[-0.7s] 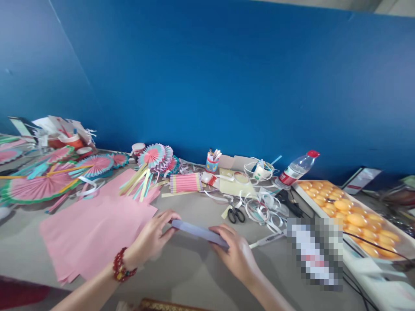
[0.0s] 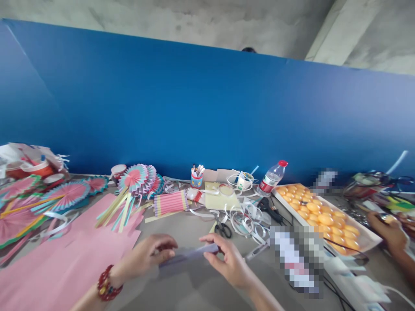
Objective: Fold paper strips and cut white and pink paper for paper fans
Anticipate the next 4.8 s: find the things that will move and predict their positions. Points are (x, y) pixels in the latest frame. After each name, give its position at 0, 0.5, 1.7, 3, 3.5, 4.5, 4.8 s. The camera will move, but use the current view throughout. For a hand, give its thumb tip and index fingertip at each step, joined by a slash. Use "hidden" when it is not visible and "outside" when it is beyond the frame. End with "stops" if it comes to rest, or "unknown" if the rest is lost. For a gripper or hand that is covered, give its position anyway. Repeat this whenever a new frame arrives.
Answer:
folded lavender paper strip: (188, 257) (185, 271) (182, 252) (178, 251) stops
white utility knife: (257, 251) (257, 251) (252, 261) (217, 257) (217, 259) (215, 261) (210, 259)
left hand: (176, 255)/(177, 253) (181, 272)/(176, 285) (175, 246)/(178, 248) (196, 296)/(200, 250) stops
right hand: (208, 253)/(202, 242) (207, 248)/(206, 248) (262, 259)/(256, 259) (224, 259)/(215, 249) (225, 261)/(215, 250) (221, 264)/(212, 253) (217, 263)/(208, 252)

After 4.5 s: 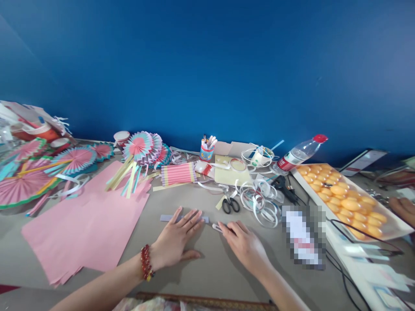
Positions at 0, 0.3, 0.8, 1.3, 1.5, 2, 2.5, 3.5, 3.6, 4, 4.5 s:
white utility knife: (219, 228) (214, 226) (213, 227) (213, 227) (210, 225) (212, 228) (208, 227) (206, 228) (206, 228) (204, 229) (197, 228)
right hand: (226, 233)/(218, 223) (222, 232)/(214, 222) (223, 232)/(215, 223) (221, 232)/(213, 223) (220, 233)/(212, 223) (219, 233)/(212, 224) (217, 233)/(210, 225) (215, 234)/(209, 230) (214, 233)/(207, 229) (211, 232)/(205, 229) (208, 233)/(201, 230)

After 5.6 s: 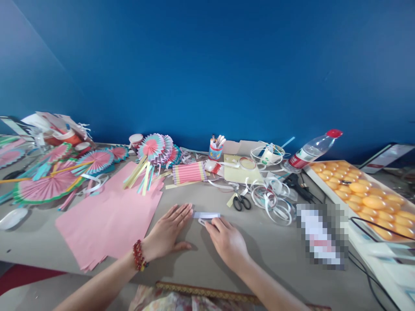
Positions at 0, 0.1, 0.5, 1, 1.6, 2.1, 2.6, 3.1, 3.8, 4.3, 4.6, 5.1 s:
white utility knife: (205, 223) (205, 223) (204, 223) (199, 223) (196, 223) (192, 222) (192, 222) (193, 222) (191, 222) stops
left hand: (192, 248)/(196, 212) (192, 248)/(195, 212) (185, 249)/(189, 213) (186, 249)/(189, 213) (181, 248)/(183, 213) (180, 242)/(183, 211) (173, 212)/(190, 199) (177, 213)/(191, 200) (177, 214)/(191, 200) (177, 214)/(190, 201) (177, 216)/(190, 202) (177, 213)/(191, 205)
right hand: (213, 230)/(206, 225) (211, 229)/(205, 225) (210, 229)/(205, 225) (206, 230)/(200, 225) (202, 230)/(197, 226) (199, 228)/(195, 227) (199, 228)/(194, 225) (199, 228)/(197, 230) (198, 228)/(196, 230) (196, 228)/(194, 230) stops

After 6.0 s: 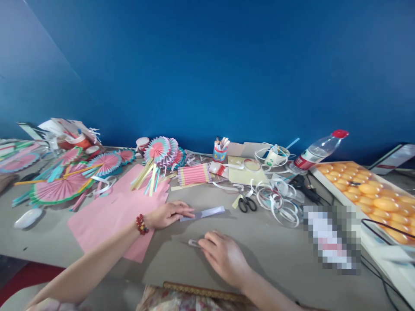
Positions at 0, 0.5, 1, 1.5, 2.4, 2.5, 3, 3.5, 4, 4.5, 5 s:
folded lavender paper strip: (203, 213) (203, 213) (202, 217) (203, 206) (206, 205) (207, 206) (215, 218) (210, 211) (211, 213) stops
white utility knife: (196, 244) (243, 216) (243, 216) (239, 207) (240, 209) (238, 209) (232, 204) (228, 200) (231, 202) (249, 221) (241, 222)
thin lavender paper strip: hidden (200, 194) (199, 203) (194, 196) (182, 197) stops
left hand: (183, 215)/(196, 213) (194, 216)/(195, 211) (193, 203)/(194, 206) (194, 208)/(194, 213) (201, 210)/(201, 202) (200, 208)/(201, 203) (205, 218)/(206, 212) (202, 212)/(204, 206) (206, 213)/(210, 211) (209, 215)/(214, 214) (208, 217)/(211, 216)
right hand: (206, 247)/(202, 248) (248, 224)/(243, 217) (248, 223)/(242, 214) (250, 214)/(239, 205) (238, 201)/(233, 193) (236, 203)/(231, 194) (233, 202)/(228, 194) (228, 205)/(224, 197) (233, 205)/(225, 198) (253, 222)/(242, 216) (252, 228)/(237, 220)

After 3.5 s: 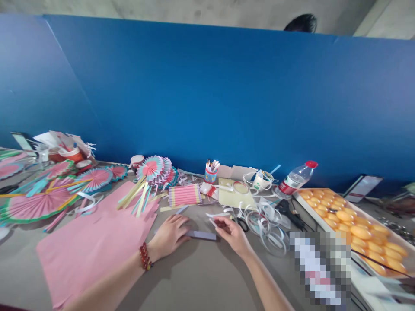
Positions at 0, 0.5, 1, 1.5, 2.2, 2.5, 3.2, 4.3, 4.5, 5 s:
folded lavender paper strip: (198, 235) (198, 237) (201, 239) (199, 241) (189, 240) (189, 239) hidden (190, 239) stops
white utility knife: (216, 224) (219, 225) (237, 248) (229, 249) (222, 249) (220, 248) (219, 248) (216, 250) (216, 249) (210, 250)
left hand: (189, 236)/(192, 230) (193, 238)/(198, 236) (197, 240)/(202, 238) (195, 242)/(198, 241) (203, 280)/(211, 243) (203, 280)/(212, 244) unknown
right hand: (216, 228)/(213, 219) (221, 229)/(214, 221) (240, 249)/(230, 241) (239, 255)/(225, 246) (233, 254)/(220, 247) (232, 255)/(218, 247) (231, 254)/(218, 247) (227, 257)/(214, 250) (227, 257)/(214, 249) (220, 256)/(209, 250)

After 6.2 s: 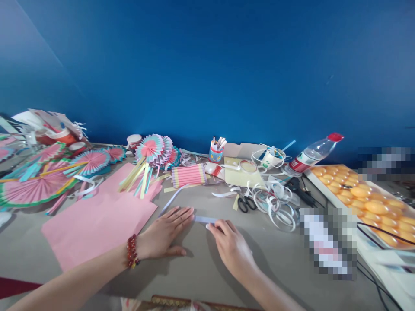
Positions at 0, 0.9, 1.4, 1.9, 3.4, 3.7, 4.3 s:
white utility knife: (209, 226) (197, 224) (197, 223) (196, 225) (188, 224) (187, 224) (176, 243)
left hand: (186, 254)/(196, 217) (179, 232)/(186, 203) (166, 215)/(177, 206) (174, 245)/(184, 212) (164, 219)/(179, 200) (166, 217)/(181, 198) (169, 218)/(183, 200)
right hand: (216, 232)/(206, 227) (204, 232)/(196, 225) (203, 232)/(195, 225) (202, 230)/(194, 225) (197, 231)/(188, 224) (194, 230)/(186, 225) (184, 247)/(174, 244)

